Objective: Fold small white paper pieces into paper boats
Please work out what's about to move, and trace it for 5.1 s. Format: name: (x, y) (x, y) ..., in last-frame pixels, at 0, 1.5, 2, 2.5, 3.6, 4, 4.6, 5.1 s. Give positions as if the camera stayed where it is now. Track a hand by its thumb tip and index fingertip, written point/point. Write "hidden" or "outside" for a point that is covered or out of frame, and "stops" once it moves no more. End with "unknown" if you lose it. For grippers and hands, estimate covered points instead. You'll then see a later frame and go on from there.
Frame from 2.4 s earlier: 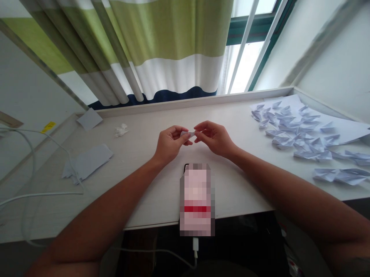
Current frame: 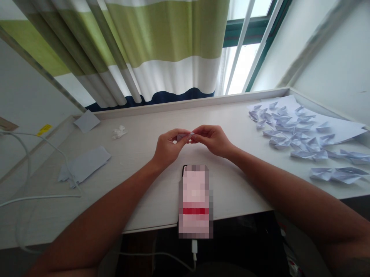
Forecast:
small folded white paper: (185, 136) (186, 136) (185, 138) (186, 135) (191, 138) (189, 128) (192, 127) (192, 130)
left hand: (193, 136)/(192, 136) (192, 136)/(191, 136) (190, 137)/(190, 139) (191, 136)/(186, 131) (191, 135)/(183, 129) (188, 130)/(179, 130) (189, 132)/(184, 129) (191, 134)/(184, 133)
right hand: (190, 137)/(191, 137) (193, 136)/(191, 138) (192, 137)/(192, 139) (192, 129)/(192, 130) (194, 138)/(198, 143) (196, 130)/(199, 135) (196, 130)/(199, 136) (196, 132)/(199, 139)

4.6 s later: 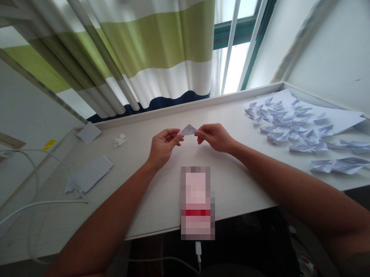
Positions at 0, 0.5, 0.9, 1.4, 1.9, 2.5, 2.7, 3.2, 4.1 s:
left hand: (186, 135)/(181, 133) (188, 137)/(181, 136) (188, 139)/(182, 139) (187, 138)/(182, 142) (181, 136)/(173, 138) (183, 136)/(181, 135) (186, 137)/(182, 137) (185, 136)/(179, 134) (183, 136)/(176, 133)

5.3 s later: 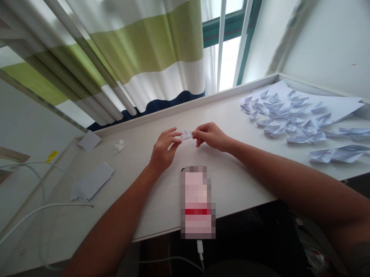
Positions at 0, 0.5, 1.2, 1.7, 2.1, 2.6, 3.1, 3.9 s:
left hand: (181, 142)/(183, 145) (189, 147)/(187, 137) (192, 145)/(186, 137) (190, 146)/(187, 136) (184, 141)/(183, 139) (187, 141)/(180, 136) (193, 144)/(185, 139) (183, 137)/(180, 136)
right hand: (190, 134)/(194, 140) (188, 141)/(193, 146) (184, 142)/(186, 142) (188, 143)/(186, 141) (187, 142)/(182, 138) (184, 137)/(182, 138) (183, 137)/(187, 143) (185, 143)/(180, 141)

